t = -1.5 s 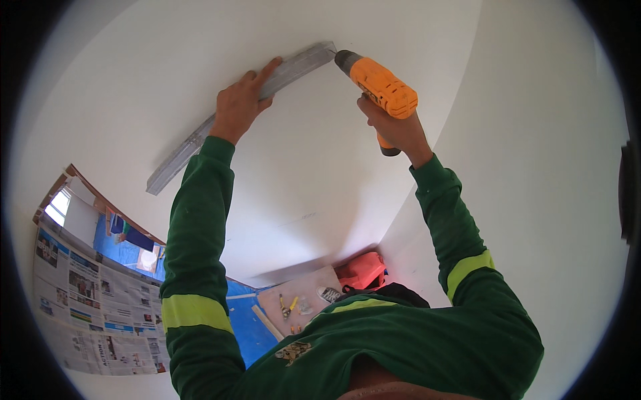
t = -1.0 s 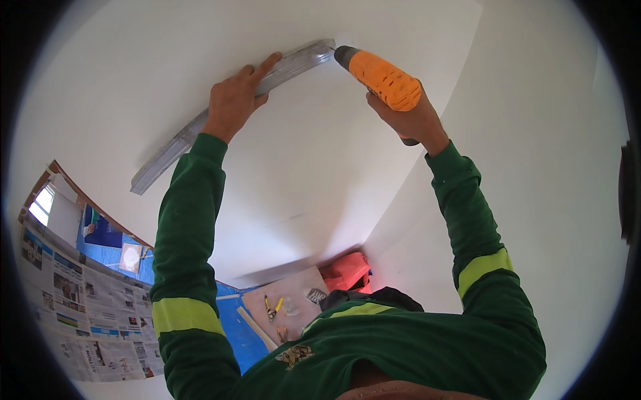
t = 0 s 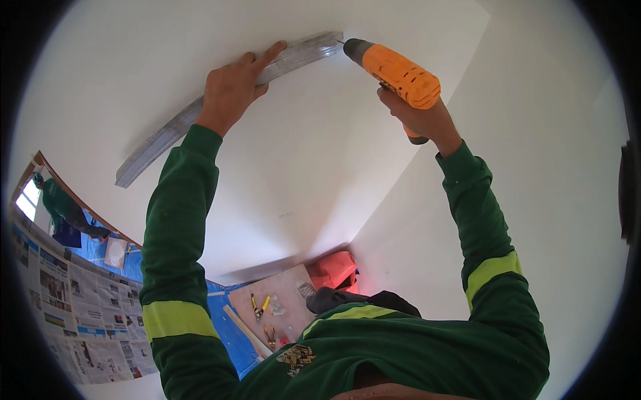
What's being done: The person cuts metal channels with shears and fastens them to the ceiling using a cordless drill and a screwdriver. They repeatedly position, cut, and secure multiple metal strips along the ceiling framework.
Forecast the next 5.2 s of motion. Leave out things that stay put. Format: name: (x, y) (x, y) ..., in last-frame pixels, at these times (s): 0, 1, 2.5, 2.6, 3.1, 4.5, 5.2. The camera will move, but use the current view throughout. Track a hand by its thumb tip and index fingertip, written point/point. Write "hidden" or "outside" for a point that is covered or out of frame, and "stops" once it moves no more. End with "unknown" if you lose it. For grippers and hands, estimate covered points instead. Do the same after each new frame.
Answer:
orange cordless drill: (400, 77) (392, 78) (406, 71) (407, 69) (405, 71) (390, 91) (378, 101)
short grey metal channel: (218, 96) (221, 90) (219, 90) (220, 90) (219, 91) (218, 91) (260, 130)
left hand: (261, 86)/(282, 42) (261, 84)/(282, 39) (260, 83)/(281, 39) (262, 82)/(283, 38) (262, 80)/(284, 38) (265, 81)/(285, 39) (285, 115)/(274, 78)
right hand: (385, 90)/(386, 87) (377, 94)/(384, 91) (384, 87)/(385, 82) (384, 86)/(386, 83) (385, 89)/(387, 84) (380, 100)/(386, 89) (350, 107)/(347, 103)

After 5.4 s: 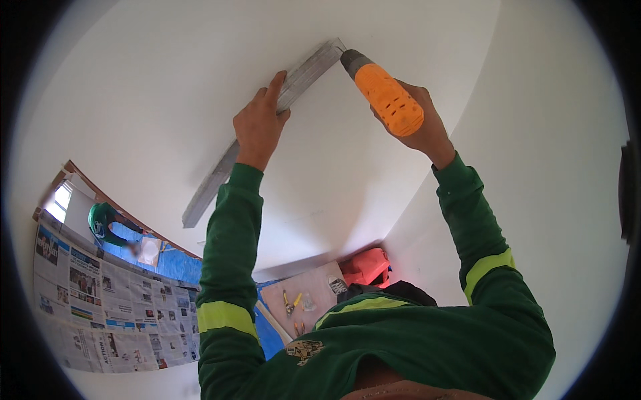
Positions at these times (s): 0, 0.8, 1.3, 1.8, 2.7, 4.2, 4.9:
orange cordless drill: (385, 96) (390, 100) (396, 103) (403, 95) (394, 100) (400, 106) (381, 90)
short grey metal channel: (254, 127) (249, 117) (261, 131) (243, 118) (212, 87) (208, 106) (232, 108)
left hand: (285, 112)/(281, 74) (280, 105)/(280, 67) (292, 115)/(285, 76) (274, 105)/(279, 65) (250, 69)/(281, 41) (238, 97)/(246, 59) (265, 101)/(248, 75)
right hand: (373, 108)/(378, 100) (380, 109)/(384, 100) (372, 115)/(374, 105) (379, 108)/(384, 106) (393, 109)/(400, 98) (367, 118)/(370, 111) (355, 99)/(354, 92)

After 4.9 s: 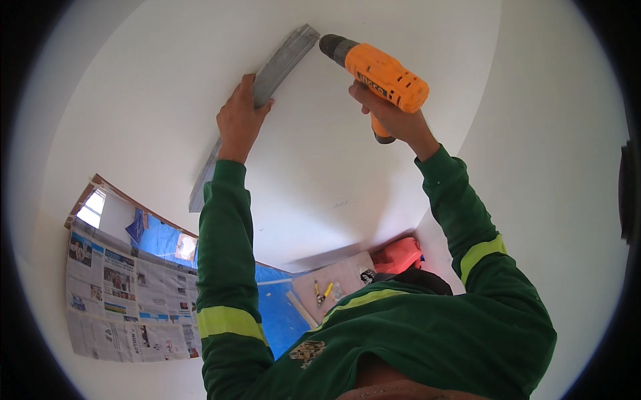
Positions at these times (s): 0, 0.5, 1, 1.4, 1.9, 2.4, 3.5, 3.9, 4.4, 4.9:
orange cordless drill: (382, 79) (382, 84) (371, 78) (374, 51) (374, 57) (371, 70) (370, 72) (370, 78) (384, 64) (371, 62)
short grey metal channel: (240, 112) (256, 111) (263, 101) (260, 113) (258, 115) (279, 111) (292, 105) (251, 117) (290, 104) (291, 105)
left hand: (272, 101)/(252, 79) (288, 100)/(256, 90) (282, 88)/(261, 95) (282, 85)/(263, 92) (285, 84)/(265, 92) (294, 88)/(275, 98) (303, 92)/(287, 104) (279, 84)/(257, 94) (303, 93)/(286, 103) (304, 92)/(289, 103)
right hand: (354, 92)/(355, 84) (353, 97)/(355, 92) (345, 92)/(347, 84) (352, 76)/(353, 66) (349, 80)/(353, 73) (338, 88)/(344, 84) (334, 92)/(338, 86) (363, 92)/(363, 73) (349, 82)/(351, 80) (337, 84)/(341, 77)

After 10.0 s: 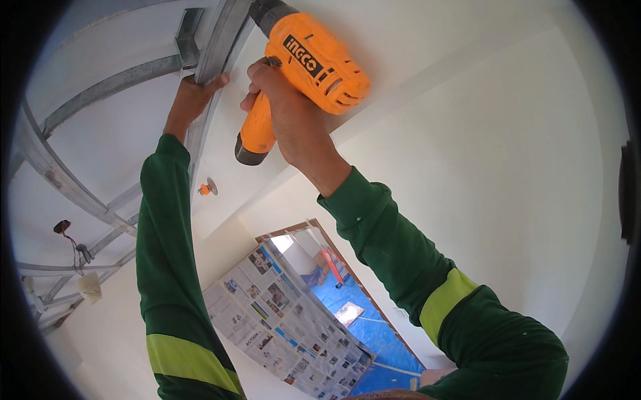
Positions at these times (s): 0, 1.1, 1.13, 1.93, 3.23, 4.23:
orange cordless drill: (306, 62) (459, 149) (463, 150) (496, 210) (502, 318) (504, 322)
short grey metal channel: (211, 62) (211, 70) (210, 69) (220, 60) (194, 55) (217, 63)
left hand: (232, 78)/(212, 85) (229, 74)/(193, 95) (230, 73)/(195, 91) (221, 66)/(210, 77) (213, 74)/(193, 68) (231, 74)/(219, 78)
right hand: (251, 72)/(257, 71) (406, 183)/(401, 161) (411, 183)/(407, 160) (444, 206)/(444, 178) (482, 347)/(479, 336) (481, 349)/(483, 323)

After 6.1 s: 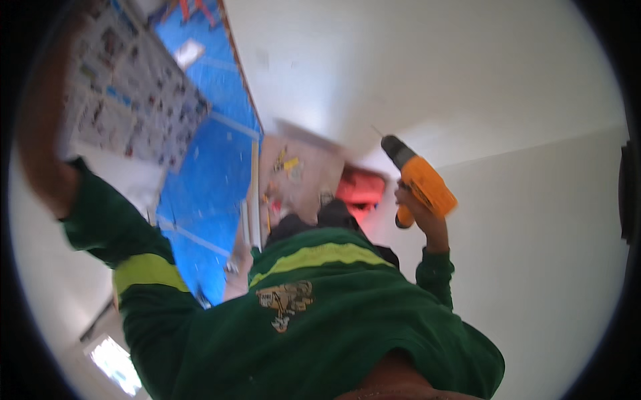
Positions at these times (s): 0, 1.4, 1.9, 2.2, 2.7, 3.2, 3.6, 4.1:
orange cordless drill: (422, 183) (294, 200) (293, 198) (293, 198) (293, 198) (293, 198) hidden hidden
short grey metal channel: hidden (277, 252) (276, 249) (271, 238) (273, 234) (273, 234) hidden hidden
orange and black pliers: hidden (264, 198) (264, 198) (264, 198) (263, 202) (316, 170) (477, 6) hidden
left hand: (148, 48)/(126, 37) (285, 252)/(283, 249) (283, 247)/(276, 243) (282, 241)/(275, 241) (288, 246)/(282, 246) (260, 204)/(256, 200) outside unknown
right hand: (398, 197)/(401, 186) (305, 194)/(297, 193) (276, 183)/(267, 175) (273, 182)/(265, 175) (268, 198)/(264, 195) (323, 178)/(322, 174) (467, 52)/(480, 47) unknown

